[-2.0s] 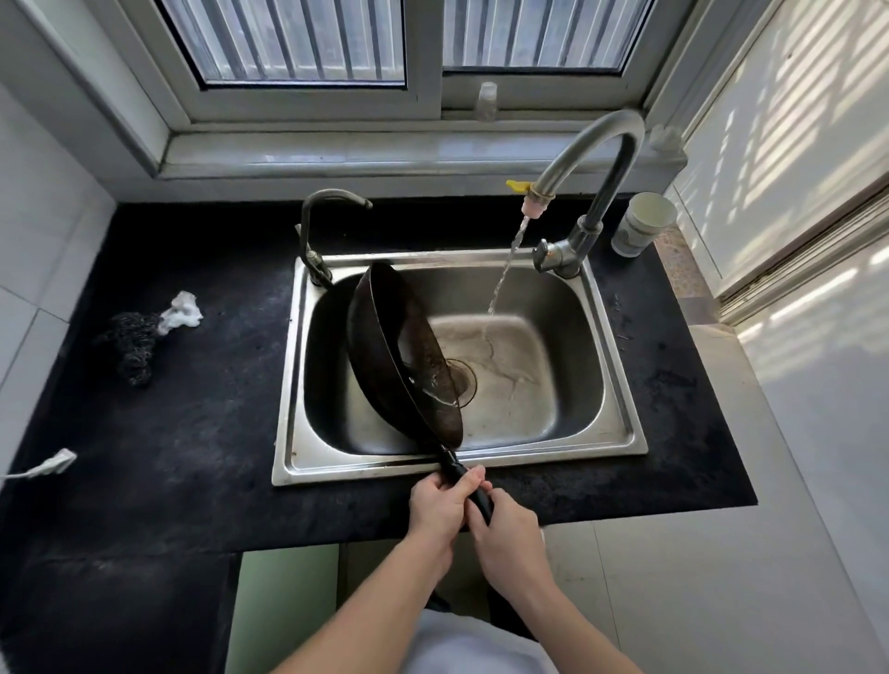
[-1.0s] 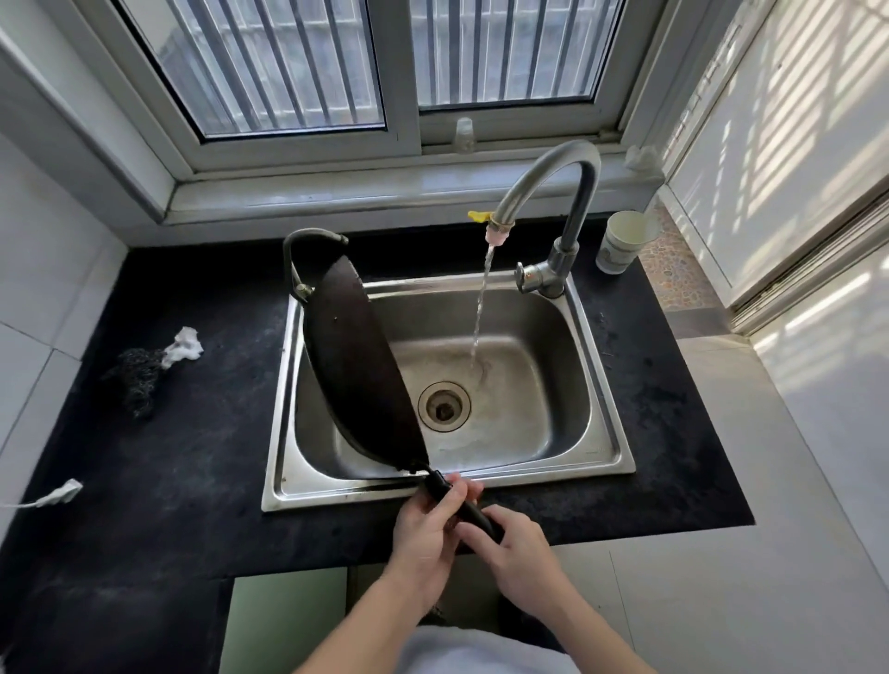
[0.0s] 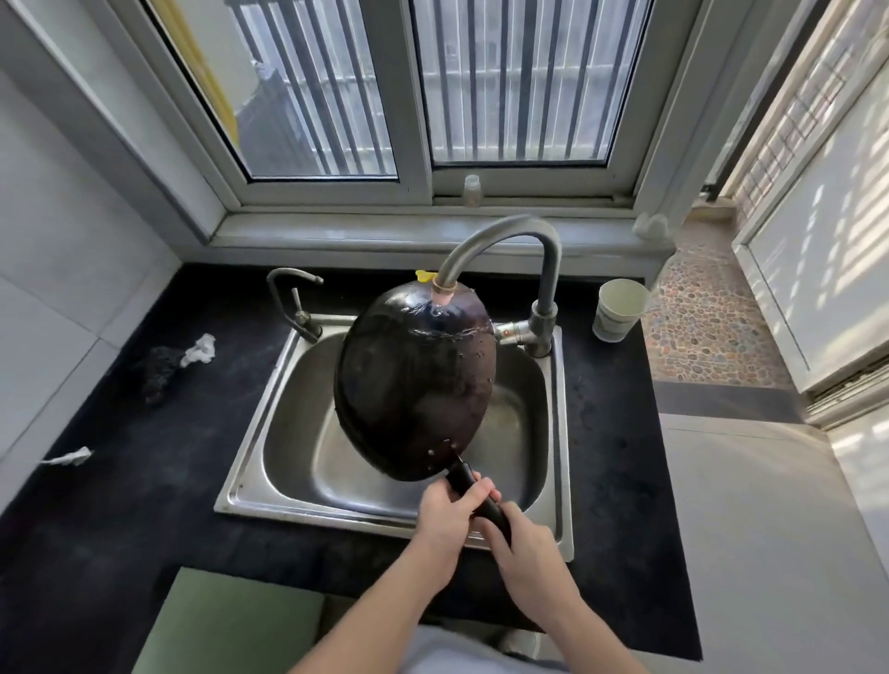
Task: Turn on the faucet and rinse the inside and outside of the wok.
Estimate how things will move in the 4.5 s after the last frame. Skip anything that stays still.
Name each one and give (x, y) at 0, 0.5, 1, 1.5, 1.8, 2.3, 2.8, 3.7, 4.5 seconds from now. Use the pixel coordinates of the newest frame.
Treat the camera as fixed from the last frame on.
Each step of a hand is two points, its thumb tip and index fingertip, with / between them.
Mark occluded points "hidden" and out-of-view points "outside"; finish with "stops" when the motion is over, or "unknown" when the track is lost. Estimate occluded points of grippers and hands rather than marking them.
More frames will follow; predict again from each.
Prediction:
black wok with long handle: (415, 381) (445, 363) (403, 350) (393, 365) (433, 388) (427, 390) (432, 419) (433, 377) (451, 323)
left hand: (487, 488)/(483, 488) (511, 463)/(507, 459) (473, 443)/(470, 440) (455, 472)/(453, 469) (473, 516)/(473, 511) (486, 519)/(486, 514) (477, 566)/(479, 560) (497, 501)/(493, 492) (510, 430)/(510, 424)
right hand: (483, 521)/(484, 522) (501, 494)/(504, 507) (463, 475)/(464, 484) (443, 502)/(443, 513) (457, 549)/(461, 523) (477, 557)/(481, 522) (471, 607)/(468, 598) (488, 536)/(483, 532) (499, 462)/(501, 474)

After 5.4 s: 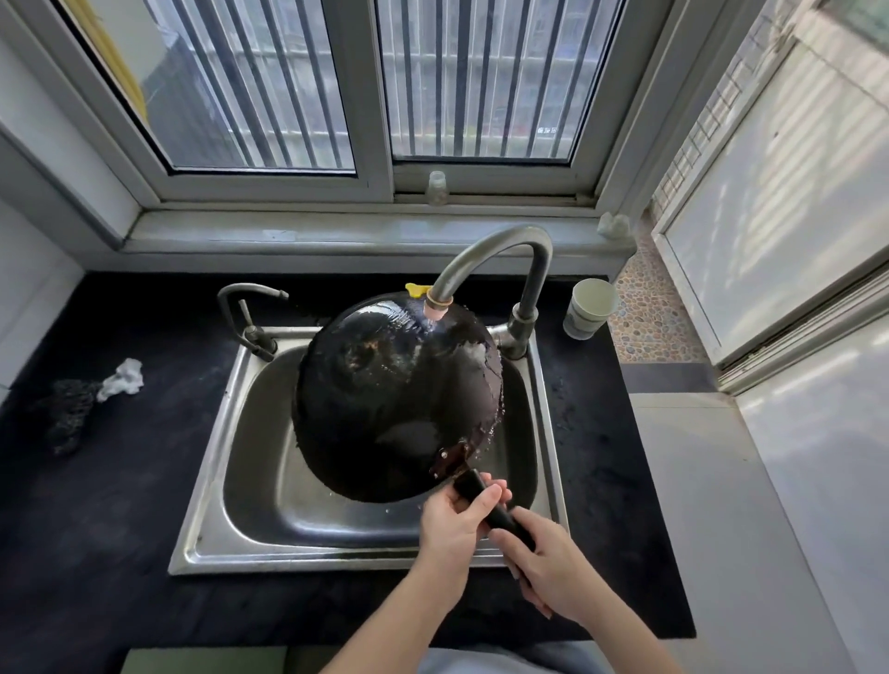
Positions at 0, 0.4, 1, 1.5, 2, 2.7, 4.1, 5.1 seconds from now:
black wok with long handle: (399, 397) (442, 383) (376, 395) (331, 416) (322, 394) (340, 414) (369, 430) (373, 430)
left hand: (495, 500)/(490, 486) (521, 497)/(520, 486) (463, 502)/(458, 490) (436, 515)/(432, 515) (424, 535)/(415, 537) (420, 563)/(417, 559) (412, 587)/(419, 591) (418, 578)/(422, 590)
right hand: (492, 534)/(502, 549) (520, 536)/(521, 547) (452, 549)/(458, 545) (414, 579)/(435, 558) (394, 596)/(398, 570) (376, 615)/(385, 621) (369, 627)/(369, 627) (468, 387)/(457, 332)

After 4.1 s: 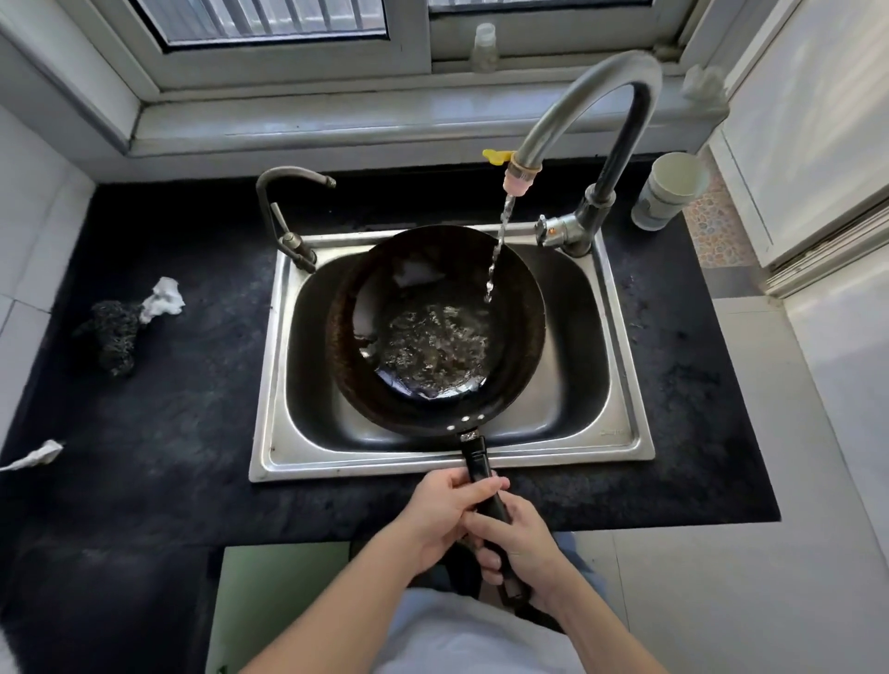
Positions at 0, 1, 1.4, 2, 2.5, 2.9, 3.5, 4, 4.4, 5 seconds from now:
black wok with long handle: (436, 333) (441, 333) (443, 336) (436, 342) (427, 347) (425, 347) (429, 339) (400, 370) (440, 347) (400, 373)
left hand: (499, 483)/(503, 487) (501, 476)/(508, 486) (501, 476)/(506, 478) (503, 480)/(508, 489) (509, 484)/(518, 483) (509, 485)/(522, 485) (517, 481)/(528, 480) (497, 512)/(505, 522) (521, 490)/(527, 504) (503, 501)/(510, 513)
right hand: (460, 520)/(459, 521) (542, 281)/(528, 219) (584, 274)/(558, 217) (566, 408)/(567, 355) (479, 547)/(482, 548) (487, 506)/(485, 520) (502, 508)/(503, 549) (492, 541)/(482, 586) (514, 521)/(506, 560) (500, 532)/(499, 585)

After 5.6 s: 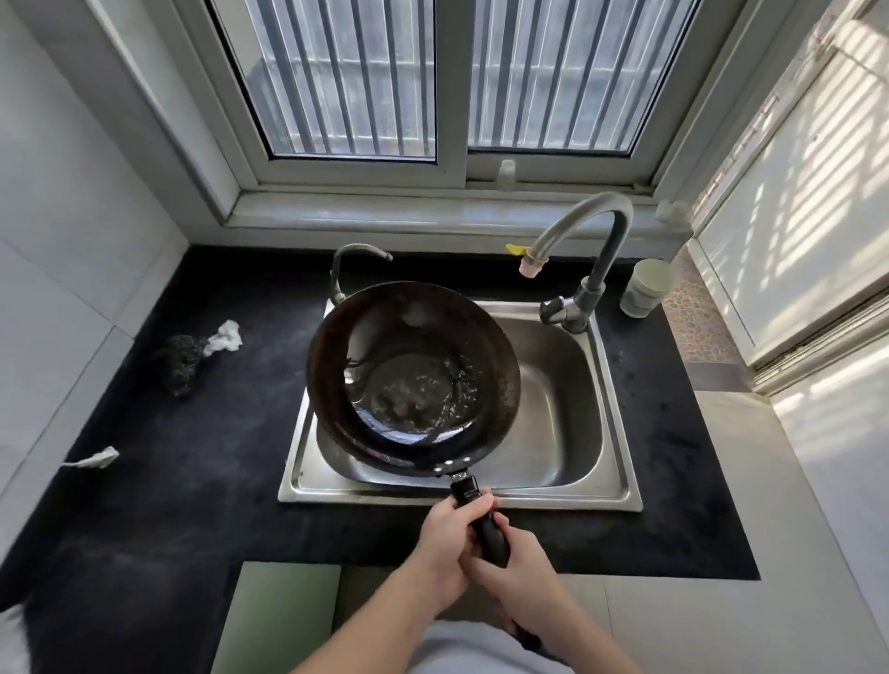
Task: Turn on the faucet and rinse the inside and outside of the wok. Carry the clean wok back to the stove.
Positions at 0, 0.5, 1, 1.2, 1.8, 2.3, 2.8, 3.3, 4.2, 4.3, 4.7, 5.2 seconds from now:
black wok with long handle: (413, 379) (410, 372) (428, 390) (432, 395) (462, 395) (474, 407) (462, 409) (444, 398) (446, 402) (449, 401) (454, 399) (433, 400)
left hand: (495, 504)/(495, 501) (500, 509)/(495, 501) (535, 501)/(527, 491) (539, 500)/(537, 494) (560, 517)/(551, 519) (558, 524)/(554, 532) (553, 527)/(548, 536) (530, 519)/(524, 531) (482, 528)/(493, 537) (480, 528)/(489, 538) (477, 527)/(490, 531) (492, 528)/(500, 535)
right hand: (465, 566)/(470, 563) (477, 552)/(480, 519) (524, 523)/(522, 500) (529, 526)/(526, 526) (554, 550)/(570, 575) (564, 560)/(578, 594) (560, 557)/(575, 596) (529, 545)/(530, 586) (462, 567)/(468, 572) (451, 572)/(460, 574) (455, 555)/(451, 582) (469, 568)/(474, 589)

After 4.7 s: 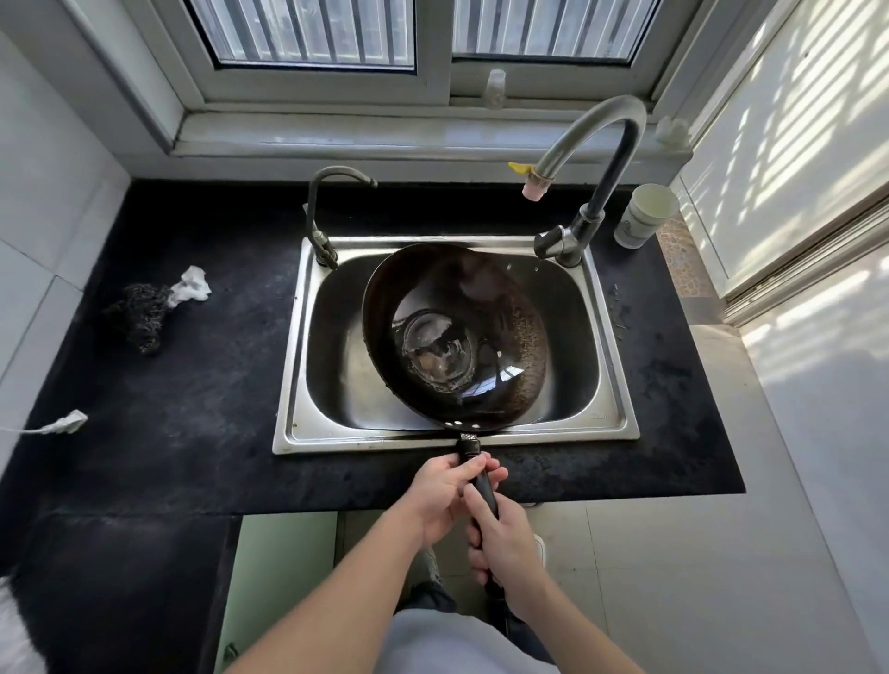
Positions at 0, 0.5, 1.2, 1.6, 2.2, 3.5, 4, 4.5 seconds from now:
black wok with long handle: (454, 338) (433, 339) (357, 470) outside hidden hidden hidden hidden
left hand: (484, 463)/(496, 466) (500, 463)/(508, 469) (514, 546)/(524, 551) outside outside unknown
right hand: (465, 491)/(462, 517) (481, 502)/(487, 522) (527, 615)/(542, 624) outside outside unknown

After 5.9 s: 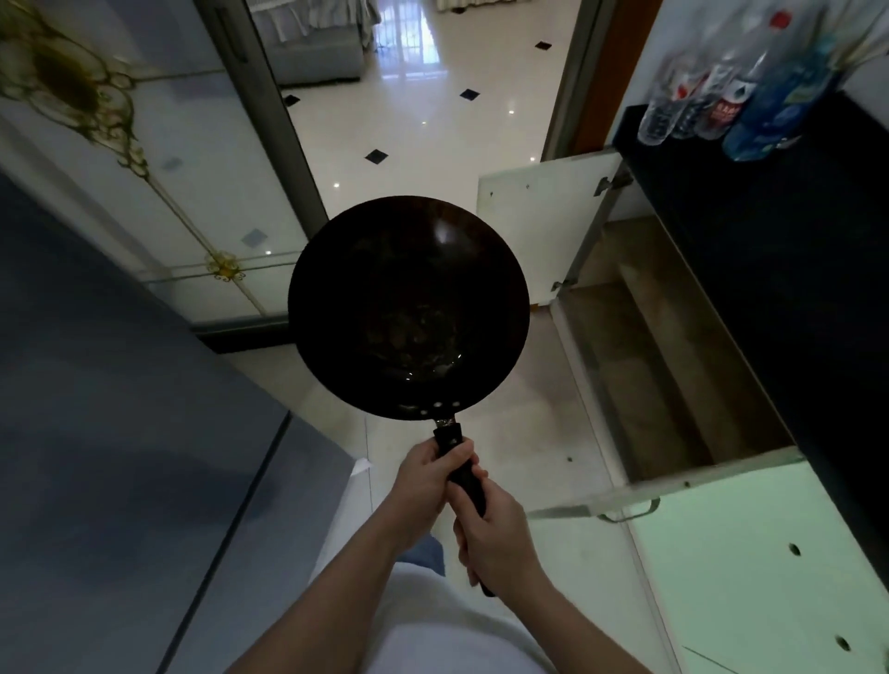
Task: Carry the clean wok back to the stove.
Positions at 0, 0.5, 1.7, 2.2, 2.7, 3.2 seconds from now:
black wok with long handle: (408, 308) (465, 212) (845, 180) outside outside outside
left hand: (470, 451)/(475, 456) (484, 336)/(485, 342) (760, 264)/(752, 270) (812, 256)/(808, 258) (814, 249)/(809, 253) (821, 244)/(805, 256)
right hand: (451, 487)/(447, 495) (457, 356)/(450, 367) (728, 254)/(715, 251) (793, 227)/(776, 228) (795, 220)/(769, 223) (791, 219)/(766, 244)

